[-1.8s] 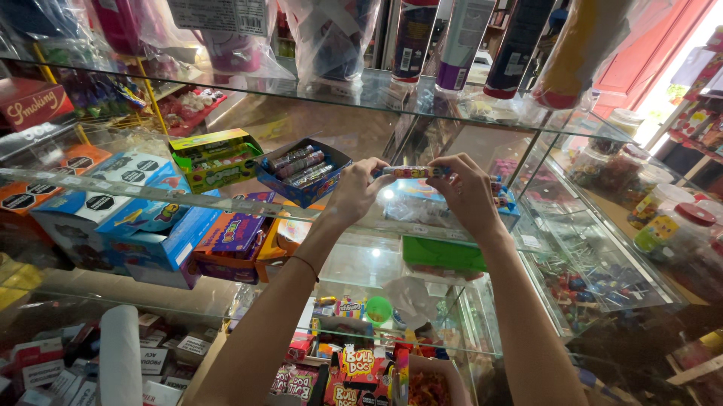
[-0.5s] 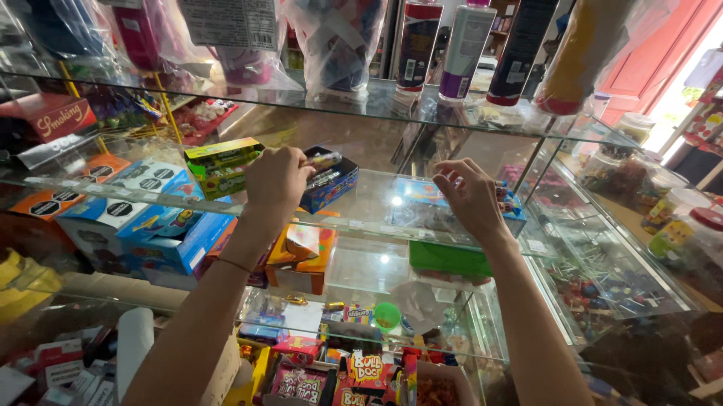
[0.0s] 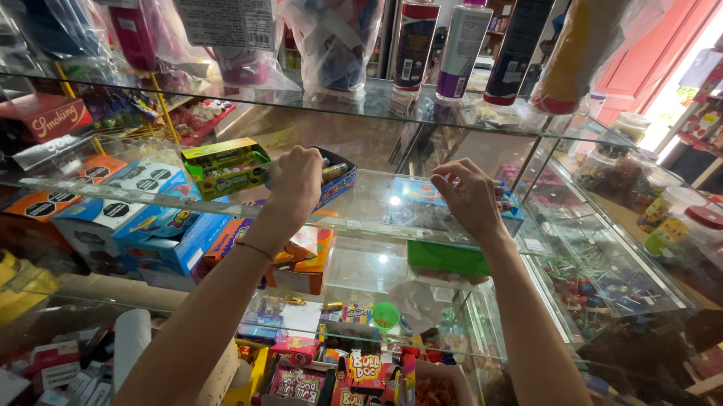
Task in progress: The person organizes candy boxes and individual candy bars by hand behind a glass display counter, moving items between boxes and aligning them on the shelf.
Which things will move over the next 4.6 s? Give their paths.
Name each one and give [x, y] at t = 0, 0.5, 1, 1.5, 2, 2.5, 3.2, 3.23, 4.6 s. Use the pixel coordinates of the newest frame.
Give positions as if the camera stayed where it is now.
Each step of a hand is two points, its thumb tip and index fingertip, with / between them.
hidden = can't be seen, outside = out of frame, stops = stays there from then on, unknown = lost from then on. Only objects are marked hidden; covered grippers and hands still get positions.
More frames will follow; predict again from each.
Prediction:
candy roll with blue ends: hidden hidden [463, 182] [427, 178] [412, 178] [409, 181] [409, 179] [409, 179] [323, 169]
left hand: [319, 178]/[311, 177] [318, 172]/[305, 174] [471, 226]/[466, 219] [418, 172]/[418, 168] [391, 171]/[395, 171] [392, 171]/[396, 172] [398, 179]/[395, 171] [397, 177]/[394, 172] [325, 174]/[316, 163]
right hand: [431, 177]/[433, 172] [437, 173]/[437, 171] [490, 158]/[467, 160] [442, 170]/[446, 160] [422, 189]/[428, 167] [417, 198]/[424, 175] [420, 193]/[428, 170] [421, 192]/[428, 170] [459, 165]/[467, 167]

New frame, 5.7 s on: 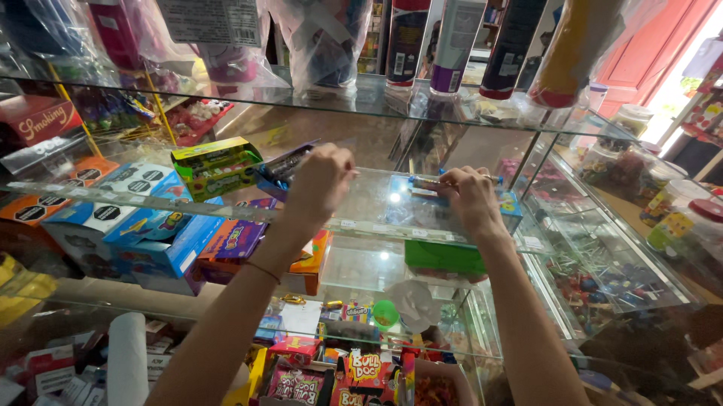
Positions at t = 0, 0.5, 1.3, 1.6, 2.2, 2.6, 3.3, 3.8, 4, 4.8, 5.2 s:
candy roll with blue ends: [435, 185] [422, 181] [417, 179] [417, 180] [414, 175] [416, 175] [342, 145] [290, 145] [290, 155] hidden hidden
dark blue candy box: [282, 174] [282, 174] [282, 174] [282, 174] [282, 174] [282, 174] [282, 174] [305, 179] stops
left hand: [354, 174]/[351, 174] [411, 196]/[412, 174] [398, 184]/[400, 174] [396, 186]/[399, 174] [402, 183]/[401, 174] [405, 180]/[403, 172] [333, 164]/[328, 159] [284, 155]/[273, 148] [282, 160]/[276, 159] [288, 164]/[291, 164] [334, 175]/[317, 163]
right hand: [441, 190]/[441, 182] [422, 190]/[427, 172] [421, 190]/[428, 174] [421, 189]/[428, 174] [421, 186]/[429, 164] [423, 183]/[429, 166] [423, 178]/[434, 154] [423, 176]/[432, 160] [423, 176]/[431, 160] [462, 189]/[464, 178] [461, 189]/[469, 174]

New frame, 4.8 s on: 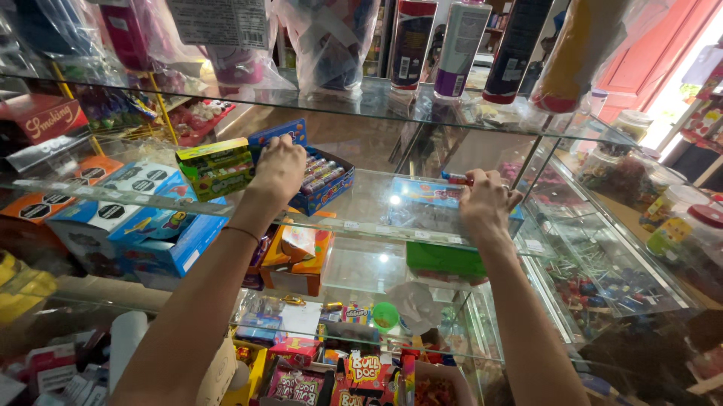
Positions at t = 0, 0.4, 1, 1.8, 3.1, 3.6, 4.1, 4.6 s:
candy roll with blue ends: [465, 179] [462, 180] [446, 177] [423, 183] [415, 174] [412, 177] [372, 160] [320, 174]
dark blue candy box: [315, 178] [316, 182] [317, 181] [298, 177] stops
left hand: [291, 165]/[294, 164] [337, 175]/[320, 164] [328, 185]/[324, 160] [408, 190]/[411, 184] [394, 164]/[396, 164] [405, 180]/[400, 174] [366, 167]/[366, 161] [322, 178]/[322, 180]
right hand: [463, 191]/[465, 180] [462, 192]/[470, 177] [439, 185]/[450, 183] [420, 195]/[427, 174] [430, 179]/[433, 168] [432, 177]/[432, 170] [438, 172]/[440, 157] [439, 171]/[439, 160]

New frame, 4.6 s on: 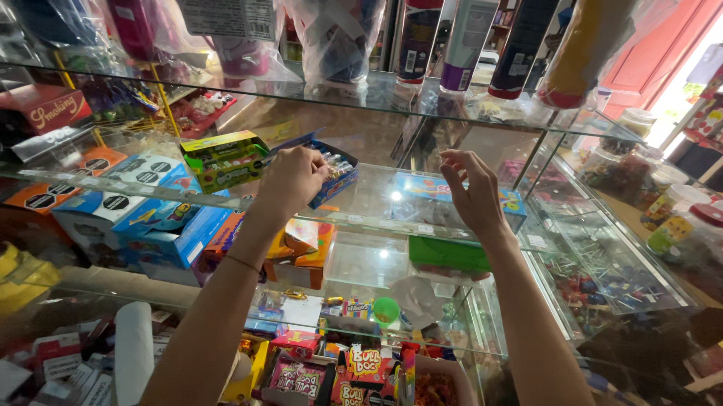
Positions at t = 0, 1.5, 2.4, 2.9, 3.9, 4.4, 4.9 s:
dark blue candy box: [329, 175] [307, 164] stops
yellow-green candy box: [226, 161] [226, 161] [226, 161] [207, 172] [193, 185] [378, 198] [402, 191]
left hand: [326, 170]/[325, 173] [333, 189]/[325, 187] [247, 186]/[203, 136] [204, 201]/[170, 158] [192, 207]/[141, 188] [388, 229]/[343, 194] [401, 193]/[367, 169]
right hand: [443, 165]/[443, 154] [438, 167]/[437, 164] [437, 168]/[437, 166] [439, 168]/[437, 170] [436, 171]/[436, 171] [439, 168]/[440, 165] [438, 167]/[439, 165]

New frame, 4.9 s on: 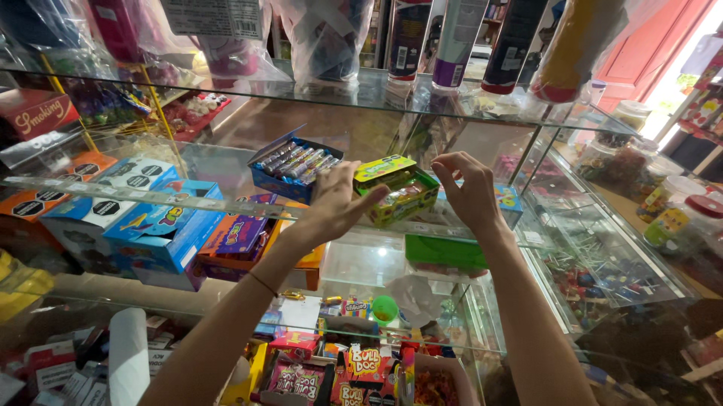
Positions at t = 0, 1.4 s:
left hand: [394, 192]/[360, 168] [303, 157]/[305, 149]

